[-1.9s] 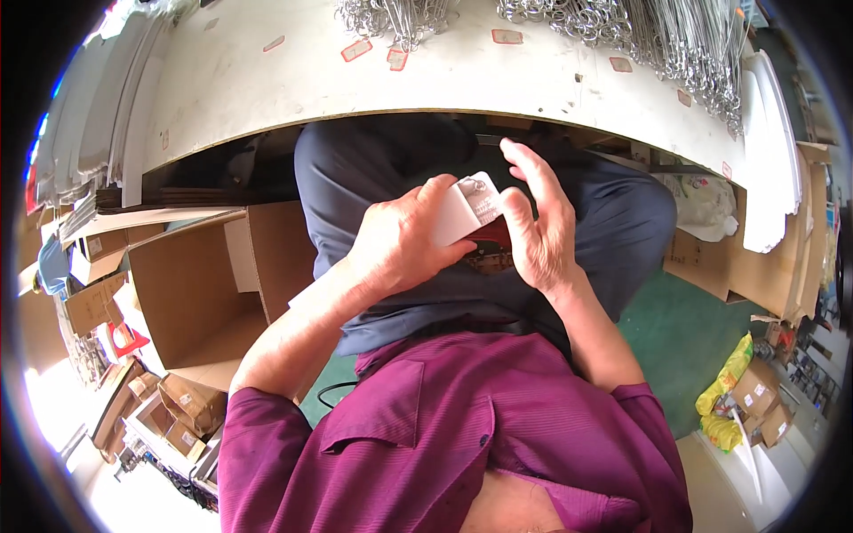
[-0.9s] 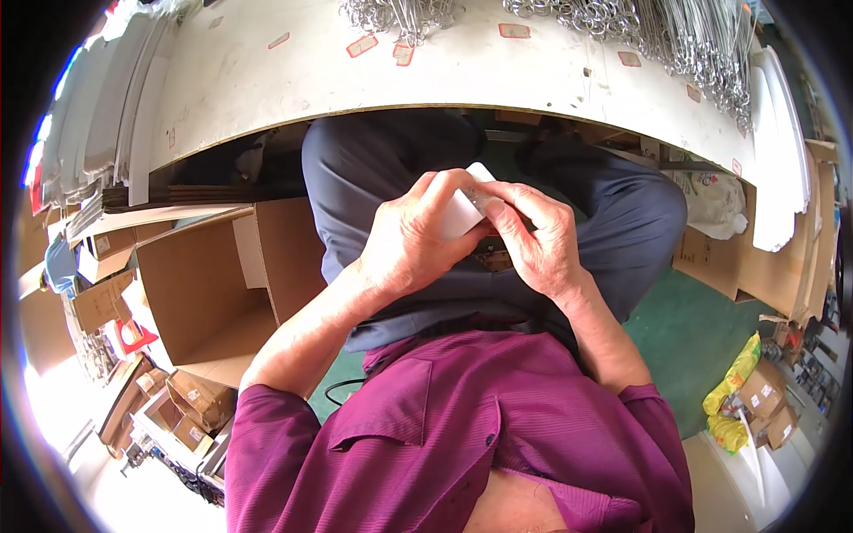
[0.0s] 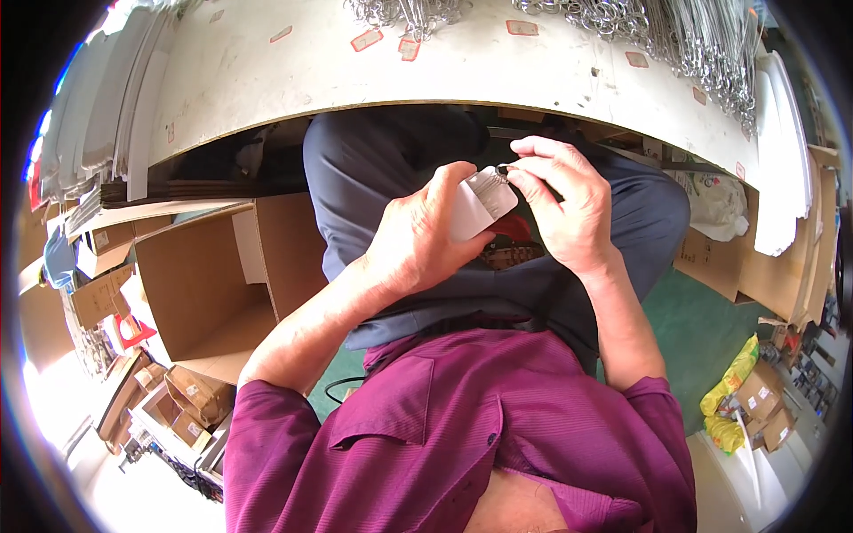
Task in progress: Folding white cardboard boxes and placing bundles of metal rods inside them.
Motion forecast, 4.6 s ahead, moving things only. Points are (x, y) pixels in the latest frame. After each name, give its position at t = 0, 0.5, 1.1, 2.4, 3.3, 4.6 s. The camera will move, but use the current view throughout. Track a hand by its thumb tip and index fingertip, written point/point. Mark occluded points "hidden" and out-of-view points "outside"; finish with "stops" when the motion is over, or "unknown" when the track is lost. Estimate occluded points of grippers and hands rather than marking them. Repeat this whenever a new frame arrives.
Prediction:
long white cardboard box: (472, 209) (472, 209) (470, 211) (465, 217) (461, 218) (181, 115)
left hand: (483, 237)/(468, 168) (491, 235)/(472, 171) (489, 229)/(470, 170) (486, 229)/(465, 169) (472, 236)/(458, 183) (180, 126)/(175, 124)
right hand: (516, 177)/(518, 165) (505, 188)/(502, 168) (498, 189)/(502, 175) (469, 207)/(476, 202) (492, 203)/(490, 192) (541, 76)/(539, 71)

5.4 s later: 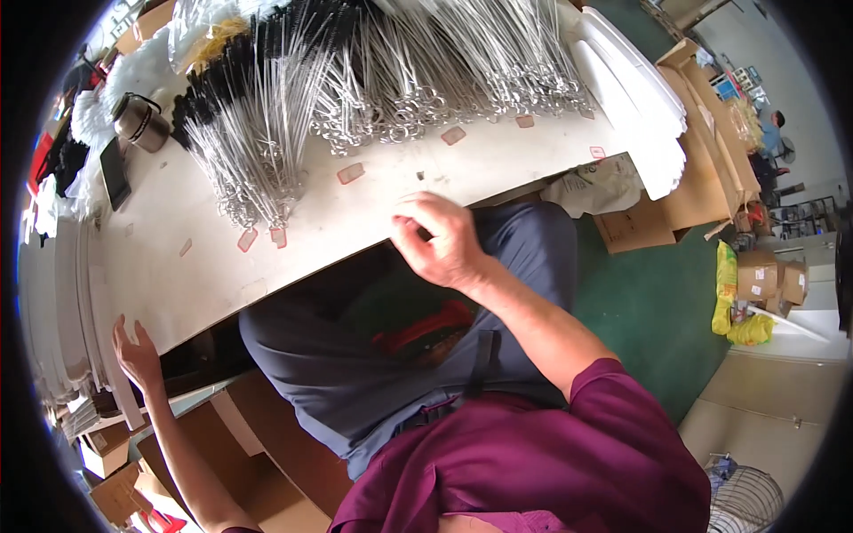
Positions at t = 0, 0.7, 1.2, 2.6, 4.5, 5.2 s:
long white cardboard box: (111, 340) (115, 350) (113, 339) (103, 329) (107, 320) (107, 320)
long white cardboard box: hidden hidden hidden hidden (657, 125) (322, 288)
left hand: (135, 320)/(123, 312) (139, 388)/(148, 422) (131, 377)/(142, 394) (130, 303)/(108, 301) (338, 289)/(316, 262) (408, 276)/(403, 219)
right hand: (397, 222)/(399, 216) (547, 159)/(540, 153) (541, 162)/(538, 156) (534, 170)/(532, 164) (684, 160)/(696, 146) (461, 268)/(441, 227)

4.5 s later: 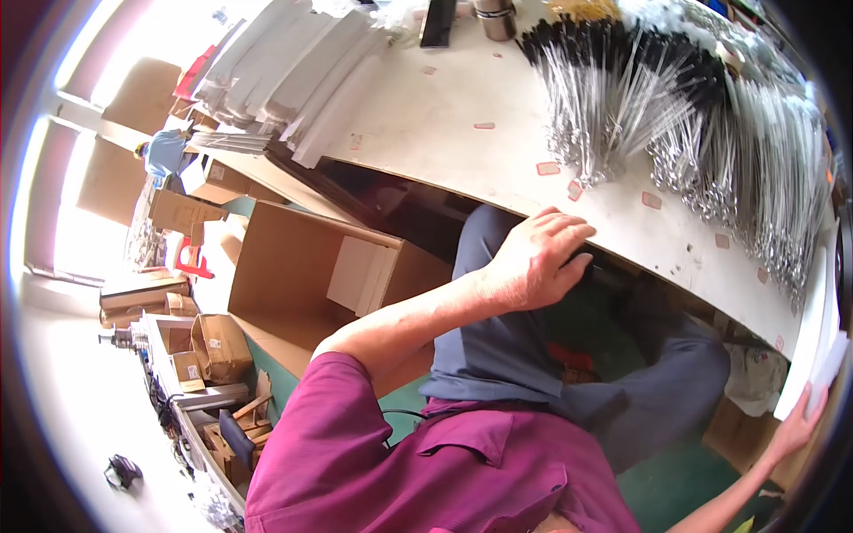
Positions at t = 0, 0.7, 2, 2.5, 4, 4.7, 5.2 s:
long white cardboard box: (816, 344) (569, 248) (572, 250) (592, 250) (632, 239) (606, 301) (596, 306)
left hand: (583, 260)/(591, 228) (623, 296)/(656, 256) (607, 283)/(634, 250) (616, 280)/(639, 242) (583, 262)/(593, 197) (603, 325)/(613, 273) (576, 330)/(586, 288)
right hand: (811, 386)/(823, 382) (656, 323)/(675, 283) (669, 294)/(661, 284) (647, 301)/(666, 258) (673, 283)/(698, 240) (647, 313)/(646, 286) (629, 320)/(641, 305)

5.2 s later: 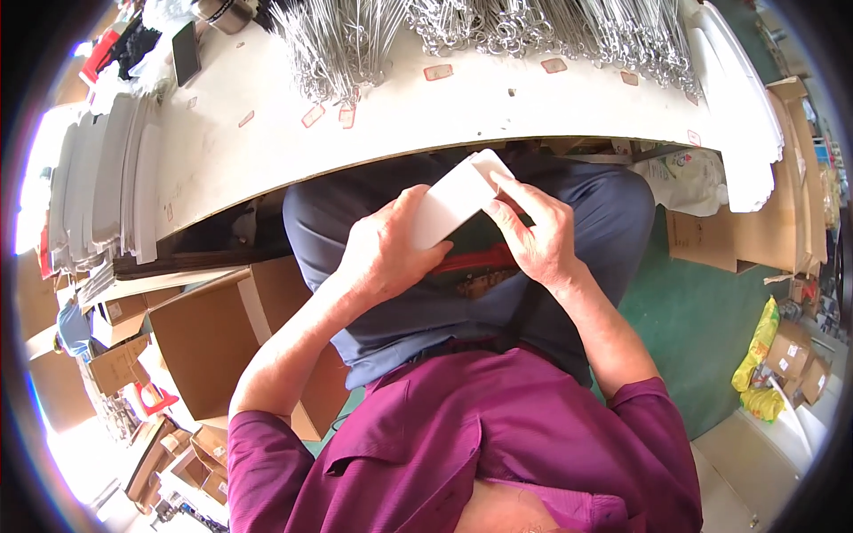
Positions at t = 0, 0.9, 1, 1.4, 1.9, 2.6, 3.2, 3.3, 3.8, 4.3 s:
long white cardboard box: (446, 211) (416, 288) (417, 292) (428, 293) (449, 262) (435, 250) (431, 249) (429, 249) (407, 227) (249, 184)
left hand: (443, 246)/(428, 199) (463, 258)/(450, 217) (466, 260)/(446, 214) (480, 269)/(445, 223) (468, 272)/(438, 248) (451, 264)/(433, 227) (448, 271)/(431, 218) (448, 269)/(428, 217) (419, 252)/(397, 198) (255, 128)/(225, 148)
right hand: (492, 204)/(496, 182) (460, 236)/(461, 208) (462, 233)/(460, 210) (460, 240)/(459, 232) (469, 228)/(468, 237) (446, 253)/(450, 213) (440, 252)/(438, 207) (438, 252)/(436, 206) (435, 207)/(430, 178) (470, 115)/(468, 106)

